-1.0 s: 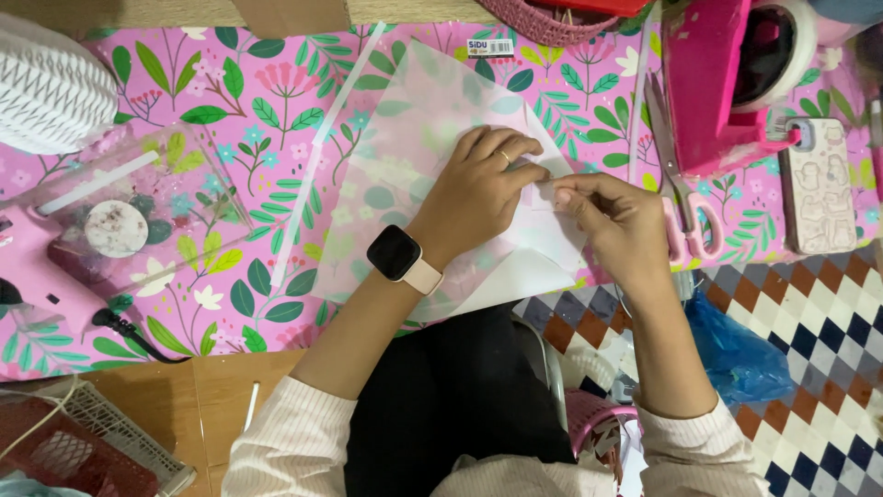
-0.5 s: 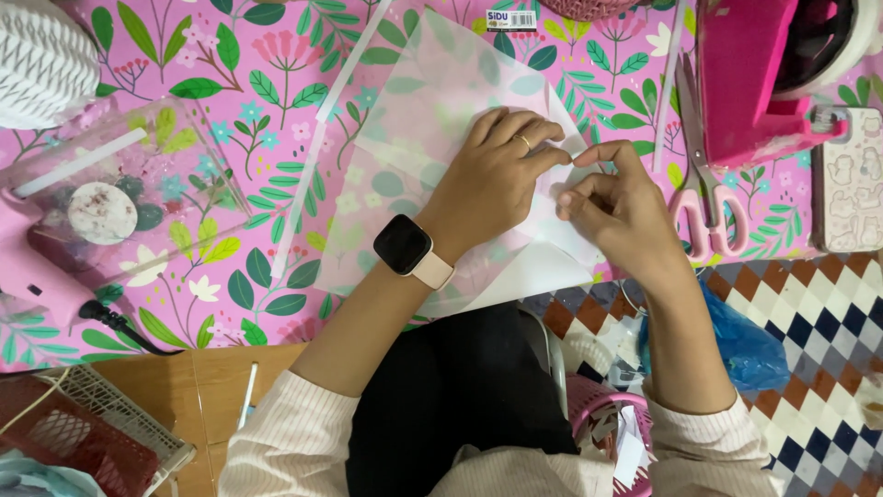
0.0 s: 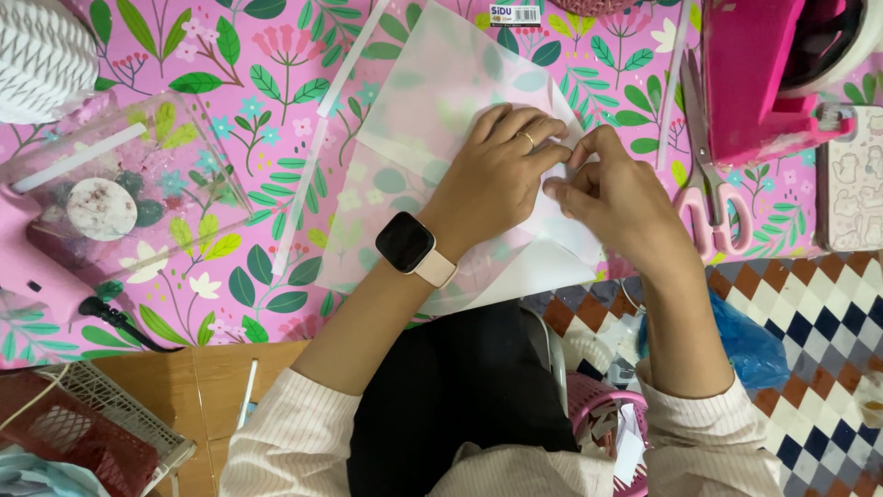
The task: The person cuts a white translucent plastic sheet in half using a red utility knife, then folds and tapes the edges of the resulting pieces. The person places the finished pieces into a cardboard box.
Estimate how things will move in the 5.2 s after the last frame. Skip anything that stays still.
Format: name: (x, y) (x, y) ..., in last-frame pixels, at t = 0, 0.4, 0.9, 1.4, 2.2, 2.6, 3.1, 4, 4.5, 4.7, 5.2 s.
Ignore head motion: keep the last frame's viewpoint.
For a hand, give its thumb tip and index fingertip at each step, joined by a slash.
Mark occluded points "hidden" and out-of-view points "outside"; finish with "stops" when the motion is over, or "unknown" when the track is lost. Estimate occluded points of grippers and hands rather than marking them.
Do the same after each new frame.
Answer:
folded white translucent plastic sheet: (455, 163) (459, 163) (464, 160) (466, 188) (409, 188) (514, 216) (543, 239) (414, 135) (393, 132) (393, 132) (397, 154)
cardboard box bouquet with blue flowers and white ruffles: outside outside outside outside outside outside outside (716, 130) (489, 186) (493, 174) (493, 174)
left hand: (537, 161)/(562, 161) (538, 162)/(564, 162) (537, 157)/(567, 122) (460, 318)/(442, 277) (411, 291)/(405, 238) (444, 292)/(431, 254) (427, 288)/(432, 247) (398, 264)/(389, 219) (443, 169)/(443, 126) (420, 163)/(438, 131) (465, 207)/(446, 169)
right hand: (557, 196)/(573, 171) (575, 214)/(605, 187) (571, 202)/(583, 167) (499, 268)/(520, 218) (522, 187)/(536, 121) outside outside (790, 137)/(698, 78) (530, 174)/(510, 169) (527, 171)/(511, 167) (525, 159)/(530, 153)

